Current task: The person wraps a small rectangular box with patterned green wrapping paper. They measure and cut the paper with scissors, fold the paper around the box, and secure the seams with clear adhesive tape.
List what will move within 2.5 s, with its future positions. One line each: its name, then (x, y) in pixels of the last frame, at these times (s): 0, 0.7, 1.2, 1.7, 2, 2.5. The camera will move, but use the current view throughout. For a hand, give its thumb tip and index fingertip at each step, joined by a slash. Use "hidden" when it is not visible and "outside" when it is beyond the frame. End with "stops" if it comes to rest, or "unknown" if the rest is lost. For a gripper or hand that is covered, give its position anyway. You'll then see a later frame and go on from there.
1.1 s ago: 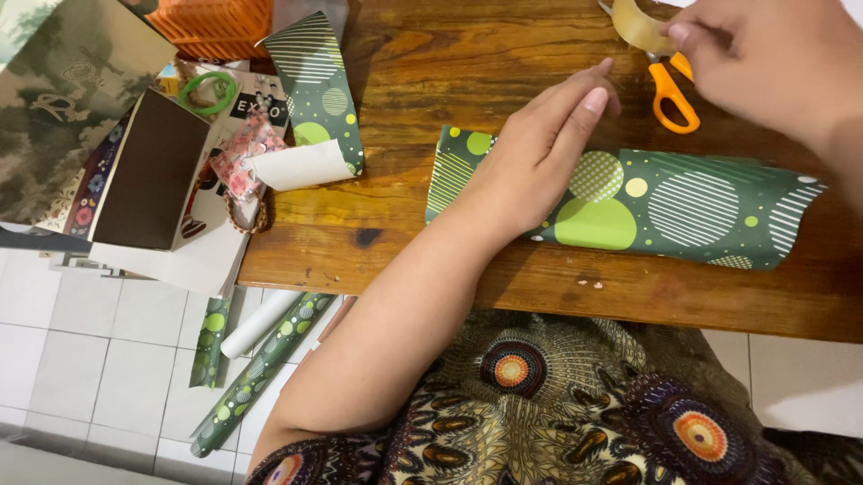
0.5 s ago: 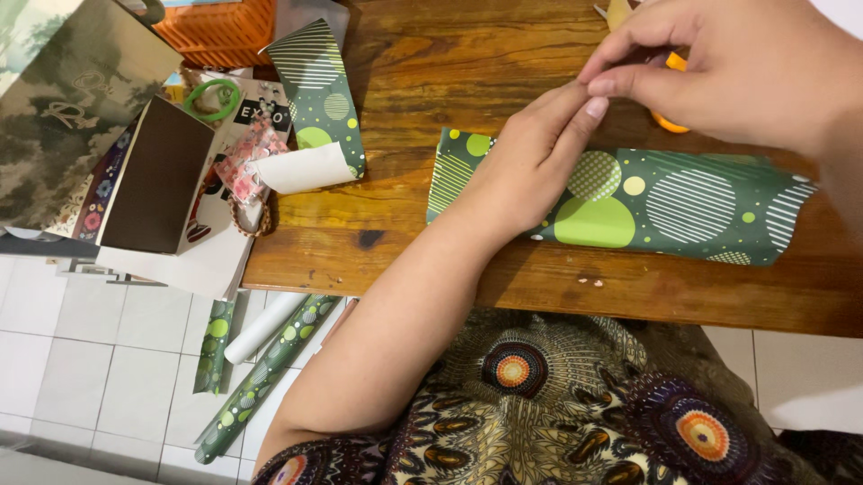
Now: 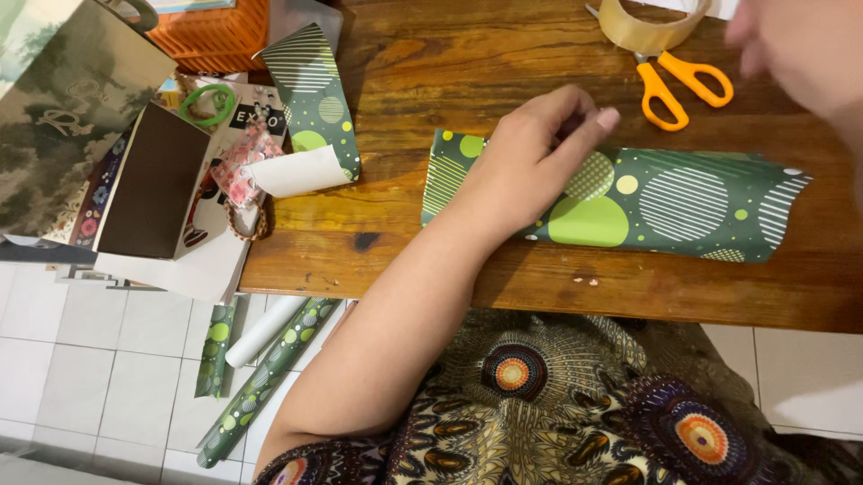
left hand: (614, 122)/(592, 125) (601, 157)/(593, 141) (591, 155)/(586, 142) (525, 161)/(506, 147) (453, 138)/(449, 124) (595, 226)/(590, 165)
right hand: (723, 10)/(722, 55) (657, 124)/(657, 124) (630, 172)/(642, 158) (633, 167)/(650, 150) (640, 160)/(653, 148) (642, 133)/(651, 126)

